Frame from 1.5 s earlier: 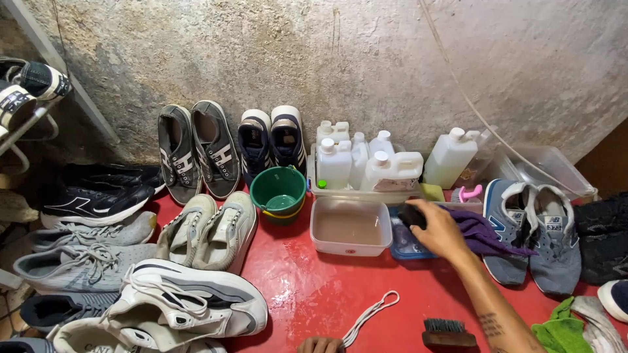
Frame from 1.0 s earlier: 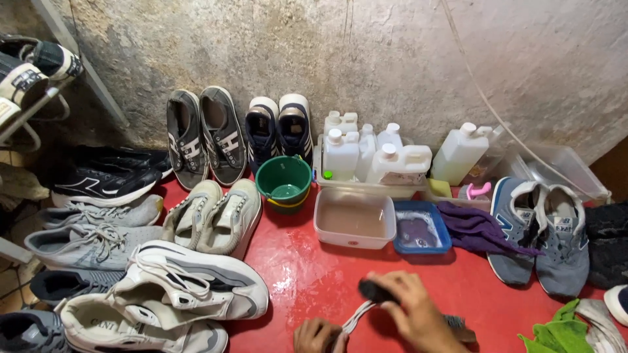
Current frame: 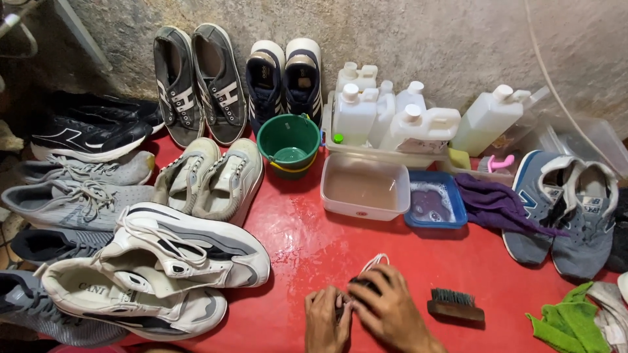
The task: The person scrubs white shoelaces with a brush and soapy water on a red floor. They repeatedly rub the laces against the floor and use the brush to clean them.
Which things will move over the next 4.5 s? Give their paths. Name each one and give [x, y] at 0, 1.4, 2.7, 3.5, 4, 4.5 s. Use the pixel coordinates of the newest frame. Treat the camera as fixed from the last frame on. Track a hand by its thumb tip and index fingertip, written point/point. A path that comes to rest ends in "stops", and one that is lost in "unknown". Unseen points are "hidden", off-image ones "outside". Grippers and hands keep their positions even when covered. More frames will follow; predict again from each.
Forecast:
black scrubbing brush: [365, 291] [401, 262] [392, 265] [401, 253] [394, 271] [368, 292]
bunch of white shoelaces: [371, 267] [366, 281] [360, 281] [364, 275] [361, 280] [357, 274]
right hand: [352, 302]/[349, 286] [388, 269]/[389, 255] [378, 269]/[379, 258] [387, 259]/[388, 247] [380, 277]/[378, 262] [351, 304]/[350, 292]

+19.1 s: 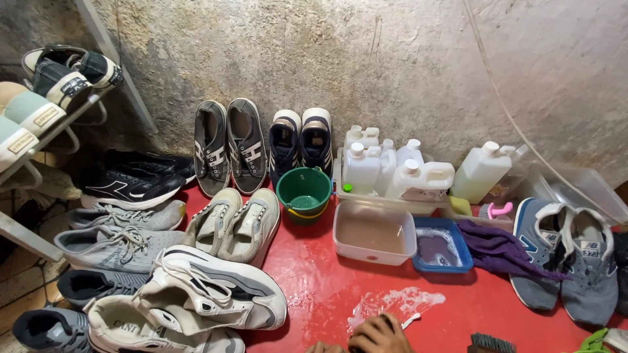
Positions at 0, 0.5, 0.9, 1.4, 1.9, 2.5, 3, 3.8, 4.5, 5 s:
black scrubbing brush: [371, 335] [374, 338] [390, 334] [393, 336] [415, 335] [351, 305] [344, 315] outside outside [349, 320]
bunch of white shoelaces: hidden hidden hidden [369, 351] [378, 346] [333, 308] [330, 308] [356, 327] [362, 328] [337, 309]
right hand: [347, 351]/[350, 342] outside/[352, 346] [370, 342]/[370, 329] [376, 335]/[377, 325] [400, 336]/[400, 327] [334, 314]/[337, 303] [332, 323]/[333, 308] outside/[380, 352] outside [338, 322]/[343, 315]

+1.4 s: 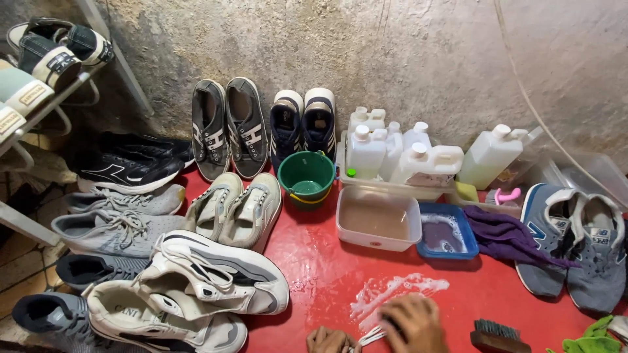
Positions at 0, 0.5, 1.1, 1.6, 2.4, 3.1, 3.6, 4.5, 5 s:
black scrubbing brush: [397, 322] [420, 321] [355, 292] [348, 301] [398, 340] outside [353, 306] [456, 325] [456, 325]
bunch of white shoelaces: [372, 336] [382, 331] [336, 294] [334, 294] [360, 313] [365, 314] [341, 295] [365, 311] [362, 314]
left hand: [355, 345]/[354, 350] [356, 344]/[350, 351] [336, 293]/[326, 294] [333, 293]/[325, 295] [336, 293]/[329, 296] [335, 292]/[328, 295] [337, 292]/[324, 296] [337, 299]/[336, 292] [334, 307]/[332, 304]
right hand: [380, 321]/[381, 311] [405, 322]/[404, 313] [338, 300]/[341, 289] [335, 309]/[337, 294] [385, 349]/[384, 337] outside [342, 307]/[347, 301] [384, 332]/[384, 310] [382, 327]/[384, 321]

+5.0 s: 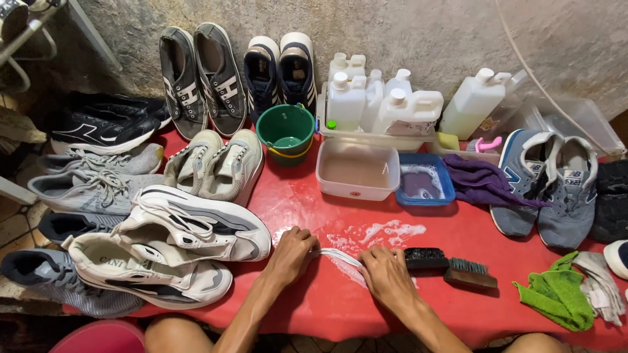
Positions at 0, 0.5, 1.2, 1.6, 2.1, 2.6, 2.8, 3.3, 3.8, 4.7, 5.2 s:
black scrubbing brush: [425, 260] [425, 260] [425, 260] [425, 260] [422, 257] [335, 254] [324, 254] [366, 259] [381, 258] [332, 259] [424, 250]
bunch of white shoelaces: [341, 257] [340, 259] [342, 257] [342, 261] [356, 261] [317, 257] [376, 263] [333, 255] [341, 257] [315, 257] [357, 259]
left hand: [315, 252]/[313, 250] [312, 248]/[316, 250] [298, 264]/[316, 252] [324, 265]/[329, 261] [323, 260]/[323, 248] [317, 256]/[315, 254] [308, 256]/[312, 254] [314, 254]/[312, 253] stops
right hand: [360, 266]/[361, 262] [359, 266]/[361, 265] [372, 273]/[368, 259] [355, 267]/[354, 259] [399, 266]/[423, 245] [322, 267]/[329, 244] [309, 263]/[317, 250] [352, 261]/[359, 249] [368, 258]/[372, 253] [318, 261]/[326, 254] [407, 243]/[412, 241]

